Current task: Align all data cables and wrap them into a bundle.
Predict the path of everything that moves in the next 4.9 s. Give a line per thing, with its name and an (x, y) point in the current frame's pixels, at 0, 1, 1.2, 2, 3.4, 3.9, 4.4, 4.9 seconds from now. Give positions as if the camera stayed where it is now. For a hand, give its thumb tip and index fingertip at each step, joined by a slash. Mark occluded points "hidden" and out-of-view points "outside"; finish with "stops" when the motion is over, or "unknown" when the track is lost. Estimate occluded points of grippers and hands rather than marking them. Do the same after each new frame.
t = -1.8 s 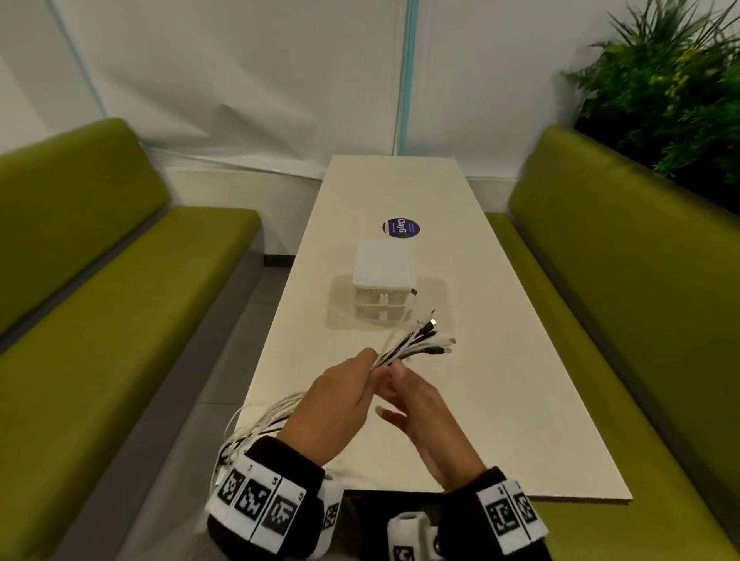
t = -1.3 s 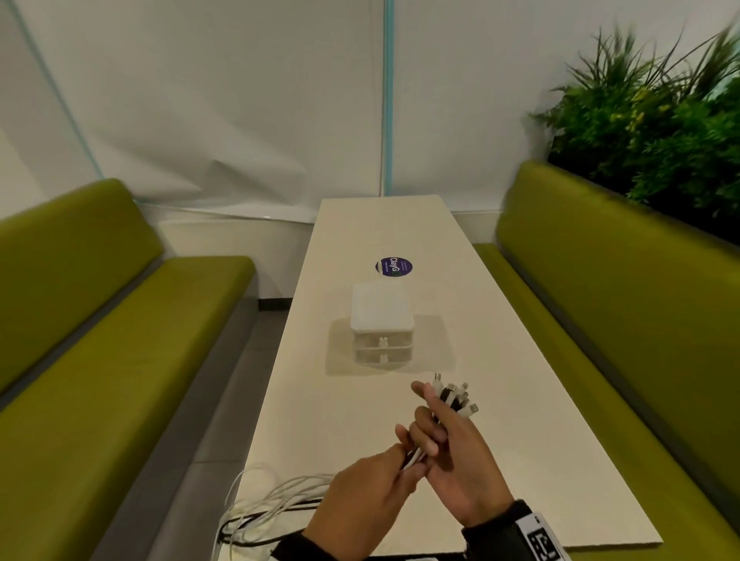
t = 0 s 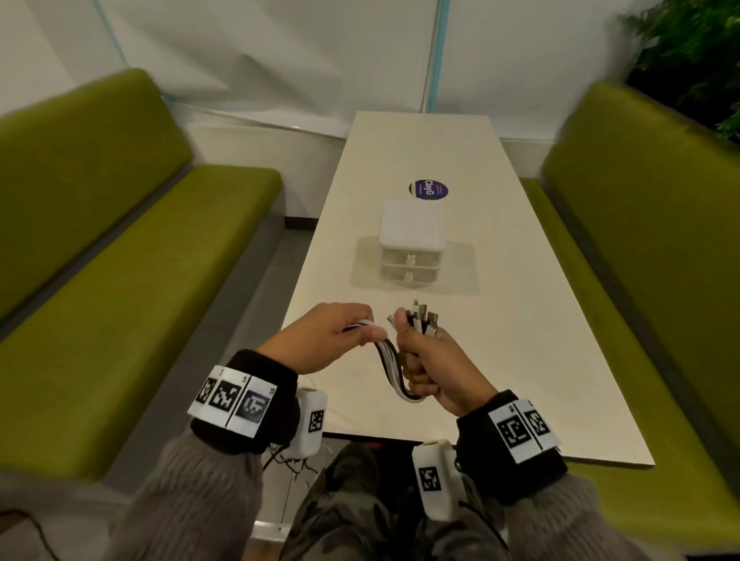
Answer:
bundle of black and white data cables: (392, 364) (403, 341) (402, 337) (413, 320) (429, 301) (437, 308) (445, 317) (463, 315)
left hand: (386, 328)/(362, 341) (392, 326)/(377, 334) (391, 322)/(376, 331) (380, 361)/(372, 288) (411, 305)/(411, 317) (424, 331)/(411, 273) (416, 328)/(423, 312) (370, 372)/(363, 351)
right hand: (395, 308)/(401, 341) (375, 345)/(390, 368) (378, 340)/(393, 353) (413, 336)/(445, 345) (394, 292)/(387, 292) (408, 302)/(400, 304) (447, 286)/(434, 299) (484, 271)/(470, 285)

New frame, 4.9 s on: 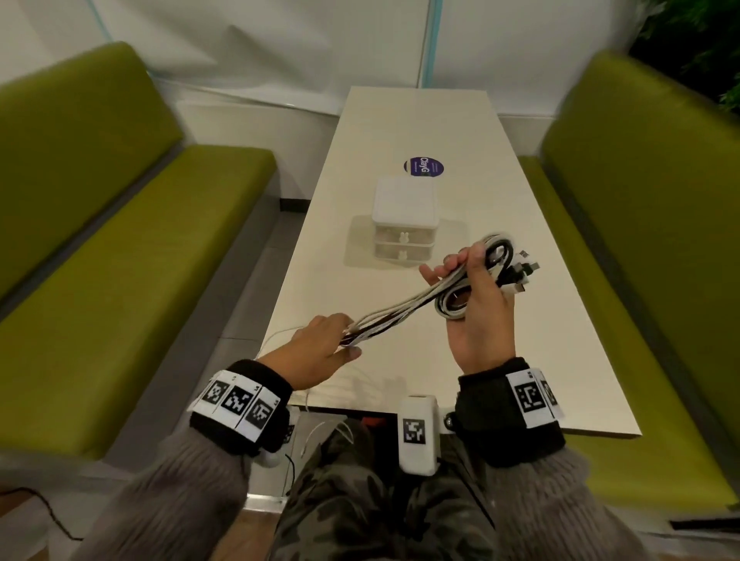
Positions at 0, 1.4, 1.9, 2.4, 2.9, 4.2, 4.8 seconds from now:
bundle of black and white data cables: (453, 289) (465, 281) (433, 294) (401, 308) (437, 281) (422, 281) (434, 283)
left hand: (361, 348)/(355, 328) (380, 333)/(355, 353) (385, 309)/(366, 310) (393, 315)/(378, 307) (374, 295)/(364, 311) (348, 318)/(353, 329) (376, 303)/(382, 292)
right hand: (474, 244)/(459, 257) (455, 248)/(447, 271) (410, 266)/(414, 291) (368, 323)/(361, 328) (407, 289)/(417, 302) (393, 283)/(404, 309) (405, 286)/(419, 306)

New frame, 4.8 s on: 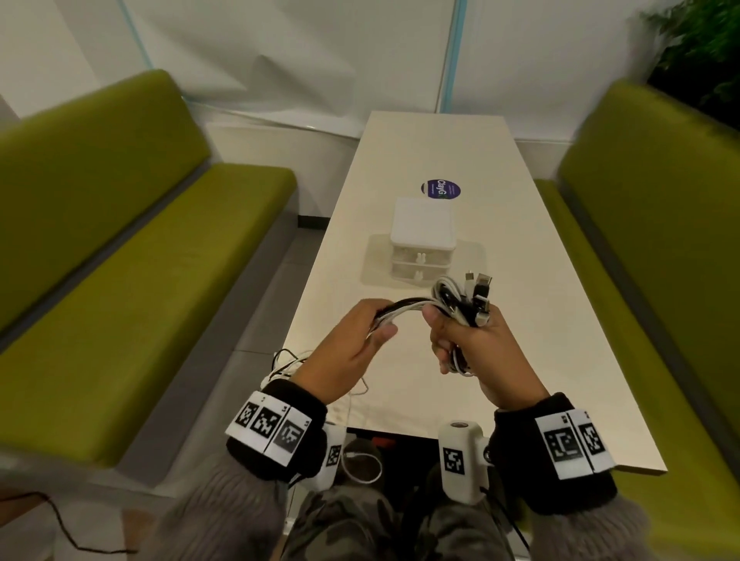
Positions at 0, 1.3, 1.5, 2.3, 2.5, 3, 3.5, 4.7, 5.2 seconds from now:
bundle of black and white data cables: (453, 305) (457, 308) (479, 303) (473, 306) (489, 302) (514, 306) (435, 335) (462, 315) (463, 310)
left hand: (394, 323)/(401, 312) (425, 336)/(443, 301) (416, 347)/(426, 328) (435, 367)/(421, 295) (433, 346)/(440, 333) (392, 356)/(371, 375) (406, 324)/(381, 332) (387, 353)/(378, 358) (415, 325)/(423, 327)
right hand: (424, 307)/(438, 328) (417, 293)/(422, 283) (457, 279)/(460, 281) (449, 279)/(439, 302) (461, 273)/(460, 306) (488, 282)/(495, 302) (399, 339)/(425, 341) (435, 322)/(450, 339) (432, 317)/(442, 339)

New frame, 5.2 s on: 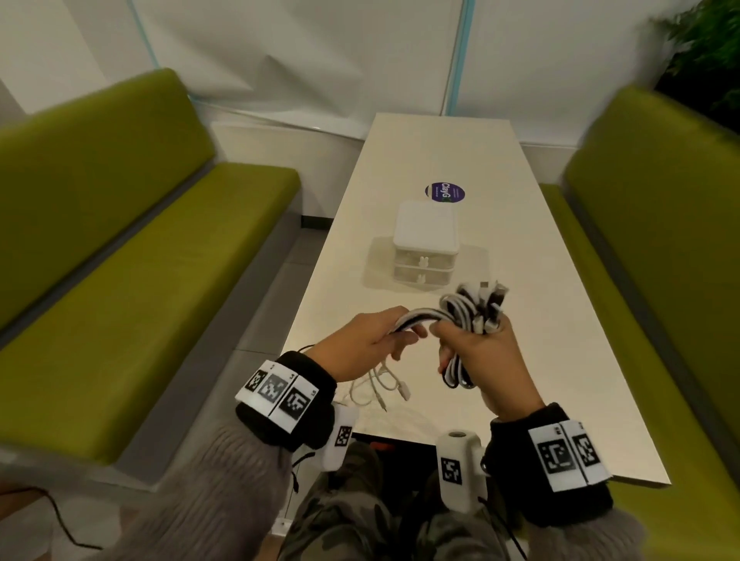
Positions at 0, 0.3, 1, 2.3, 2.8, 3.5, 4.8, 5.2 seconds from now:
bundle of black and white data cables: (465, 317) (485, 296) (459, 328) (471, 326) (504, 327) (503, 324) (419, 365) (424, 362)
left hand: (416, 330)/(424, 333) (409, 328)/(393, 352) (435, 340)/(424, 380) (443, 357)/(448, 360) (422, 379)/(406, 375) (429, 374)/(419, 376) (402, 393)/(403, 357) (410, 377)/(414, 336)
right hand: (434, 323)/(443, 346) (453, 298)/(467, 312) (427, 322)/(436, 317) (433, 325)/(443, 326) (469, 313)/(481, 323) (467, 308)/(477, 316) (386, 403)/(402, 352) (394, 387)/(404, 367)

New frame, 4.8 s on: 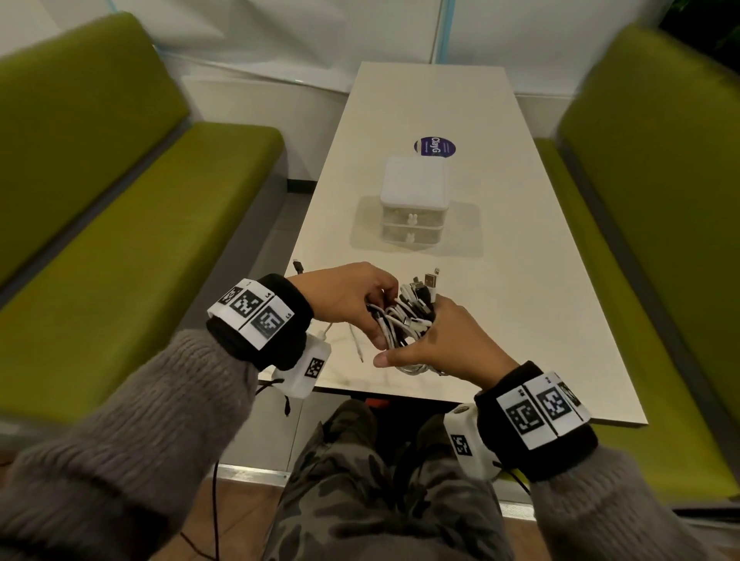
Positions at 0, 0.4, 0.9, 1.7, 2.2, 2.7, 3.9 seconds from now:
bundle of black and white data cables: (406, 320) (411, 318) (419, 307) (464, 290) (465, 289) (449, 284) (483, 270)
left hand: (389, 348)/(391, 313) (397, 333)/(401, 292) (406, 317)/(409, 280) (399, 281)/(404, 287) (391, 268)/(396, 300) (445, 299)/(421, 296) (408, 282)/(411, 244)
right hand: (373, 358)/(389, 309) (382, 343)/(392, 324) (388, 327)/(387, 313) (429, 301)/(432, 296) (425, 294)/(435, 292) (407, 284)/(417, 279) (445, 265)/(460, 253)

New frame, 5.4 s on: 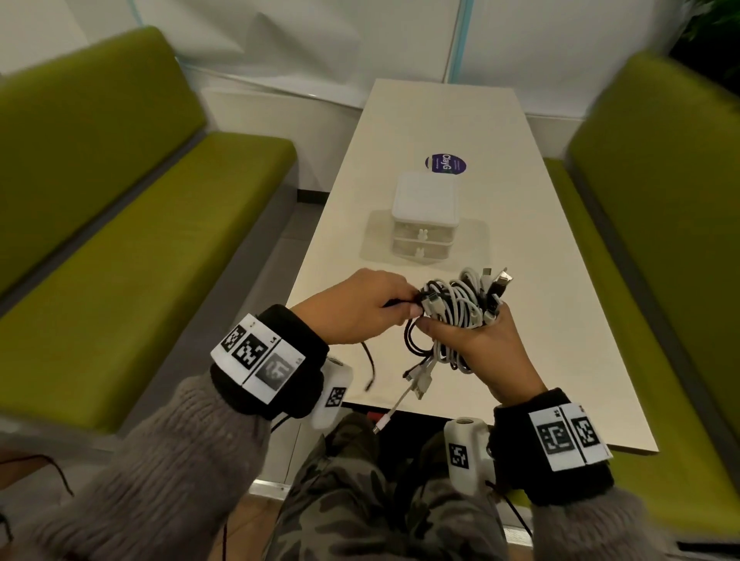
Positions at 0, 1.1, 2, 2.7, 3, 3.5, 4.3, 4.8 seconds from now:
bundle of black and white data cables: (454, 311) (458, 316) (472, 304) (455, 310) (450, 314) (522, 301) (483, 324) (472, 326)
left hand: (416, 306)/(416, 315) (416, 286)/(418, 296) (420, 315)/(439, 297) (404, 320)/(424, 328) (410, 325)/(427, 320) (391, 363)/(399, 372) (434, 331)/(421, 327) (429, 345)/(433, 342)
right hand: (423, 317)/(428, 302) (420, 330)/(433, 316) (442, 304)/(451, 287) (417, 312)/(429, 302) (417, 317)/(425, 302) (487, 288)/(514, 286) (447, 312)/(464, 296) (432, 325)/(443, 307)

